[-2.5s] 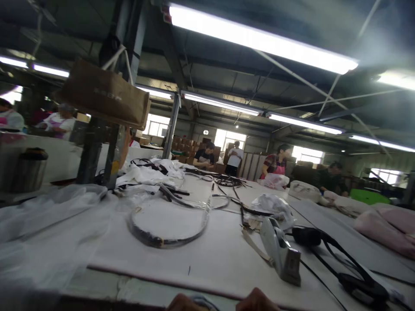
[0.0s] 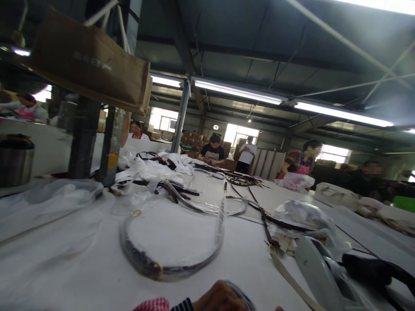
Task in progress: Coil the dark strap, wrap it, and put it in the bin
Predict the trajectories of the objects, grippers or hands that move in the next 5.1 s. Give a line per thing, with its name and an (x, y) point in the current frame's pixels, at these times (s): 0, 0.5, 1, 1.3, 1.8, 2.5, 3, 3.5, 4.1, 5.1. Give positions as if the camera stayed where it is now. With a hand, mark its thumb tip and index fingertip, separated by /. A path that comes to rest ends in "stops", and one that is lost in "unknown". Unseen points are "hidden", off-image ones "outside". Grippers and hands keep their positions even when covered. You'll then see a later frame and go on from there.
dark strap in clear plastic sleeve: (241, 296) (238, 291) (235, 286) (241, 285) (236, 274) (238, 269) (230, 256) (225, 265) (226, 267) (227, 255)
left hand: outside (250, 302)/(246, 298) outside/(239, 293) outside/(238, 300) (236, 300)/(238, 287) (243, 292)/(237, 288) (234, 253)/(227, 264) (227, 246)/(231, 254) (228, 246)/(235, 256) (234, 255)/(225, 259)

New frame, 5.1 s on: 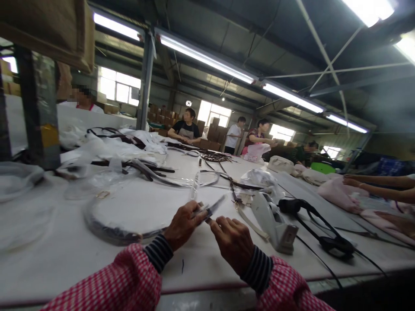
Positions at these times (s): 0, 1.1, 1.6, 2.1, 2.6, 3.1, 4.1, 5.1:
dark strap in clear plastic sleeve: (203, 213) (211, 225) (208, 227) (209, 231) (208, 228) (207, 227) (210, 226) (210, 222)
left hand: (208, 212)/(201, 217) (211, 238)/(208, 238) (210, 239)/(206, 235) (208, 238)/(206, 231) (211, 239)/(213, 236) (213, 243)/(210, 238) (214, 239)/(209, 244) (215, 240)/(209, 242)
right hand: (216, 226)/(212, 226) (215, 239)/(213, 240) (213, 237)/(215, 232) (213, 238)/(213, 229) (214, 233)/(212, 229) (209, 233)/(212, 229) (215, 230)/(214, 231) (215, 235)/(218, 237)

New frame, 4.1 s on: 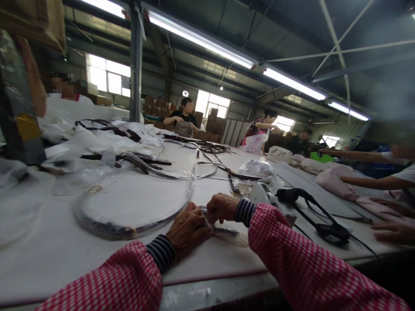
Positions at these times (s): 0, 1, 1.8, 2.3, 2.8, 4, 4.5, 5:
right hand: (212, 221)/(211, 222) (212, 226)/(215, 228) (218, 244)/(208, 230) (218, 245)/(208, 232) (219, 245)/(208, 232) (266, 225)/(257, 219) (289, 211)/(289, 216) (288, 209)/(291, 212)

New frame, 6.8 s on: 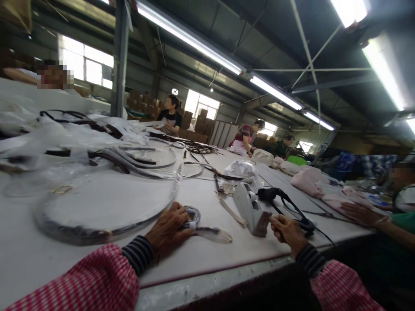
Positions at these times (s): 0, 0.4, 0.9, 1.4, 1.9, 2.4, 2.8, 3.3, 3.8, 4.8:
dark strap in clear plastic sleeve: (191, 217) (191, 217) (188, 218) (189, 217) (186, 210) (184, 209) (186, 210) stops
small white paper strip: (193, 225) (193, 224) (192, 220) (191, 216) (190, 211) (190, 210) (192, 211) stops
piece of clear tape: (268, 217) (262, 225) (192, 222) (193, 228) (194, 213) hidden hidden hidden hidden hidden
left hand: (193, 230)/(187, 230) (194, 229)/(188, 230) (195, 230)/(187, 231) (196, 229)/(185, 230) (193, 214)/(185, 219) (191, 213)/(185, 215) (191, 214)/(185, 216) stops
right hand: (267, 216)/(273, 224) (257, 227)/(264, 239) (189, 222)/(195, 229) (193, 223)/(198, 233) (194, 211)/(196, 220) (192, 211)/(194, 219) (194, 212)/(196, 219) (194, 213)/(196, 222) stops

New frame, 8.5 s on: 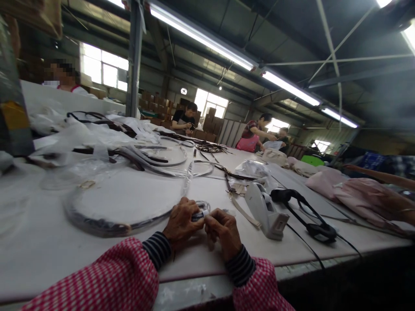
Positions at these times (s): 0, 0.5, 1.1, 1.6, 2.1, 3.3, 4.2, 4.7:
dark strap in clear plastic sleeve: (200, 212) (200, 210) (201, 211) (201, 210) (199, 206) (186, 196) (192, 201) (191, 219)
small white paper strip: (206, 213) (206, 212) (206, 215) (206, 213) (203, 210) (190, 196) (195, 200) (194, 217)
left hand: (204, 218)/(199, 223) (205, 215)/(200, 219) (205, 219)/(200, 222) (203, 219)/(200, 220) (202, 214)/(199, 216) (190, 198)/(186, 202) (194, 198)/(188, 207) (199, 226)/(190, 232)
right hand: (206, 215)/(209, 224) (208, 215)/(212, 224) (207, 214)/(210, 224) (207, 214)/(211, 225) (204, 207)/(208, 218) (193, 195)/(194, 206) (202, 199)/(199, 201) (203, 230)/(195, 222)

